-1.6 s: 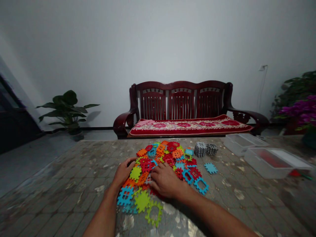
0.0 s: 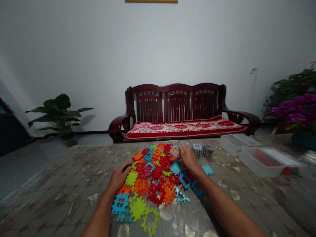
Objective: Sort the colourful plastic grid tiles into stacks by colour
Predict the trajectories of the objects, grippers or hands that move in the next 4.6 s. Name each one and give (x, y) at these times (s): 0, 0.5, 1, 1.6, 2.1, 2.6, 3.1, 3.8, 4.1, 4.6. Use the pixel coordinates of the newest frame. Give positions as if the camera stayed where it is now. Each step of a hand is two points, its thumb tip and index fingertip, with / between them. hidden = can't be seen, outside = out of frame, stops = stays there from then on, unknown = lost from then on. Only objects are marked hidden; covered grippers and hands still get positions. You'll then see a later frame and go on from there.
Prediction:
grey grid tile: (175, 151) (175, 160) (174, 159) (197, 143) stops
left hand: (131, 167)/(133, 164) (130, 167)/(133, 164) (131, 167)/(133, 164) (130, 167)/(133, 164) (131, 167)/(133, 164) (132, 166)/(134, 164) (135, 156)/(136, 152) (143, 149)/(147, 154) (143, 146)/(146, 149) (157, 148)/(156, 152)
right hand: (179, 147)/(178, 152) (179, 160)/(177, 158) (178, 164)/(174, 154) (200, 148)/(197, 137) (193, 159)/(189, 156) (183, 166)/(184, 173) (166, 143)/(167, 140) (159, 152)/(155, 149) (154, 157)/(151, 158) (168, 157)/(168, 158)

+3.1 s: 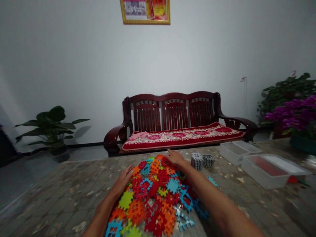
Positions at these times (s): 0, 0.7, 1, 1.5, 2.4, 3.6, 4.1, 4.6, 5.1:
grey grid tile: hidden hidden hidden hidden hidden (157, 165) (184, 174) (181, 180) (197, 152)
left hand: (132, 170)/(132, 166) (140, 163)/(144, 168) (140, 160)/(143, 163) (155, 161)/(154, 165) (130, 167)/(133, 177) (120, 184)/(125, 184) (125, 181)/(129, 179) (123, 183)/(126, 181) (123, 182)/(126, 181)
right hand: (164, 155)/(166, 151) (157, 165)/(153, 162) (152, 171)/(149, 173) (168, 171)/(168, 171) (160, 162)/(157, 159) (159, 165)/(159, 165) (185, 178)/(179, 171) (184, 191)/(179, 176) (201, 157)/(195, 148)

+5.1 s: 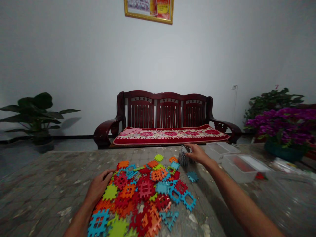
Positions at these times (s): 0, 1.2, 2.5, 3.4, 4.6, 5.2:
grey window grid tile: hidden hidden hidden hidden (164, 160) (194, 171)
right hand: (187, 154)/(184, 145) (188, 175)/(187, 172) (189, 173)/(188, 172) (170, 165)/(165, 162) (169, 161)/(162, 159) (200, 172)/(196, 172)

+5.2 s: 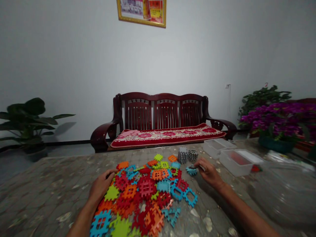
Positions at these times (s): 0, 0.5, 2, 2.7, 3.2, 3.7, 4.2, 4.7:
grey window grid tile: (193, 167) (202, 172) (204, 167) (195, 150) stops
right hand: (200, 168)/(195, 168) (204, 175)/(202, 164) (206, 169)/(205, 160) (197, 154)/(193, 143) (192, 160)/(198, 146) (191, 158)/(200, 147) (190, 154)/(200, 143) (190, 155)/(198, 142)

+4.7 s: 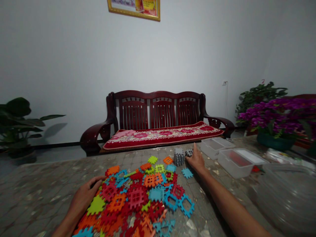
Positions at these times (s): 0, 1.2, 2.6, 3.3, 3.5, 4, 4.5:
solid blue tile: (188, 172) (188, 172) (188, 172) (188, 172) (188, 172) (188, 172) (194, 174)
solid blue tile: (157, 194) (157, 194) (157, 194) (160, 188) (173, 171) (196, 167) (194, 167)

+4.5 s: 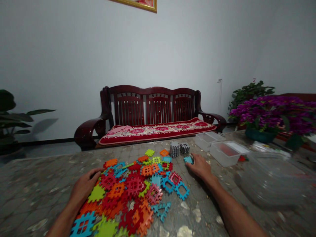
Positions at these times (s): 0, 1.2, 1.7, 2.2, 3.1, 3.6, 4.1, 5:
solid blue tile: (156, 180) (156, 180) (156, 180) (156, 180) (156, 180) (154, 181) (152, 178) (182, 163)
right hand: (188, 162)/(191, 155) (192, 161)/(193, 156) (191, 160)/(194, 152) (190, 159)/(190, 154) (166, 181)/(161, 179) (159, 190)/(153, 183) (158, 179)/(155, 179) (183, 166)/(183, 156)

